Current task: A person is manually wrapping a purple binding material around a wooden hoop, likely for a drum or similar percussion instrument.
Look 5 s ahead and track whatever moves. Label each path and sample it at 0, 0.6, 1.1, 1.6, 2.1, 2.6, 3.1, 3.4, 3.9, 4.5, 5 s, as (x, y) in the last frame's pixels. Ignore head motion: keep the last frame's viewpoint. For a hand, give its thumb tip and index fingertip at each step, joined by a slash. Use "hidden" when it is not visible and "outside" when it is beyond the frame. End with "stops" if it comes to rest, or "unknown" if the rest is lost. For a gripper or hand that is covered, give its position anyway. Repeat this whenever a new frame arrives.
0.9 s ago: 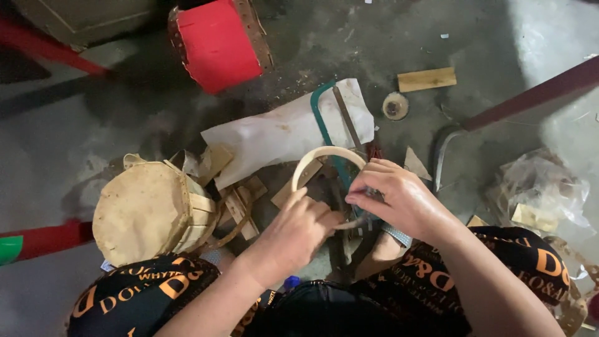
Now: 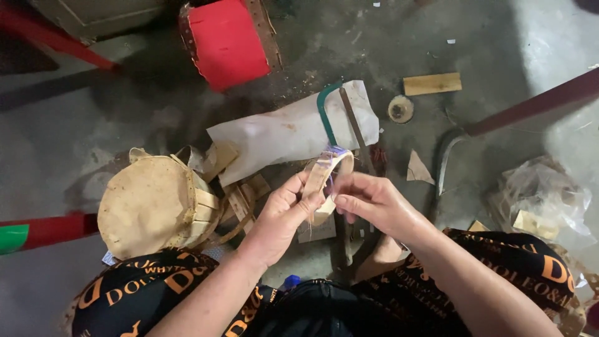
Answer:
wooden hoop: (328, 185) (314, 182) (331, 200) (325, 182) (324, 179) (330, 186) (327, 193) (331, 192) (328, 193) (325, 184) (332, 187)
purple binding string: (332, 183) (335, 183) (341, 180) (343, 187) (347, 184) (349, 179) (350, 206) (360, 199) (340, 166) (336, 185) (345, 168)
left hand: (323, 194)/(331, 174) (310, 184)/(314, 168) (304, 187)/(315, 169) (321, 198)/(329, 180) (328, 204)/(333, 185) (332, 209)/(330, 166) (343, 227)/(358, 217) (342, 245)/(364, 222) (315, 195)/(321, 179) (328, 199)/(332, 183) (324, 200)/(333, 183)
right hand: (337, 200)/(331, 194) (358, 199)/(343, 190) (365, 202)/(349, 198) (354, 202)/(351, 206) (358, 202)/(354, 204) (351, 205)/(348, 208) (364, 209)/(357, 212) (354, 190)/(358, 185) (357, 184)/(355, 183) (341, 203)/(334, 201) (345, 198)/(341, 200)

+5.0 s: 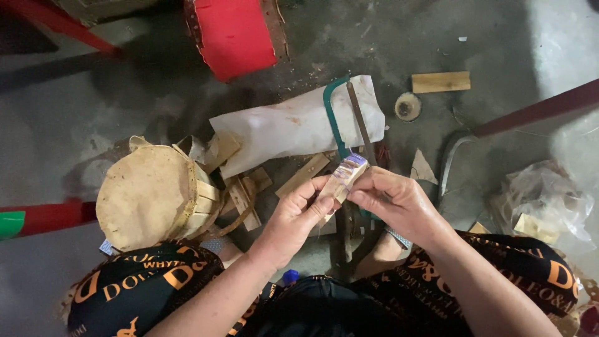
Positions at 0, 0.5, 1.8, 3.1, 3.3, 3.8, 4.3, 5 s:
wooden hoop: (341, 185) (340, 178) (337, 174) (341, 177) (339, 175) (340, 175) (322, 165) (332, 185)
purple binding string: (355, 167) (360, 171) (362, 170) (355, 174) (353, 178) (360, 170) (362, 161) (337, 199)
left hand: (333, 198)/(342, 181) (334, 203)/(341, 185) (335, 204)/(341, 187) (334, 200)/(341, 181) (333, 200)/(340, 182) (337, 205)/(342, 191) (335, 204)/(341, 164) (168, 234)/(127, 188)
right hand: (354, 197)/(349, 199) (356, 201)/(356, 207) (362, 195)/(362, 205) (361, 184)/(359, 191) (357, 188)/(357, 191) (361, 192)/(361, 192) (374, 182)/(369, 173) (346, 204)/(341, 202)

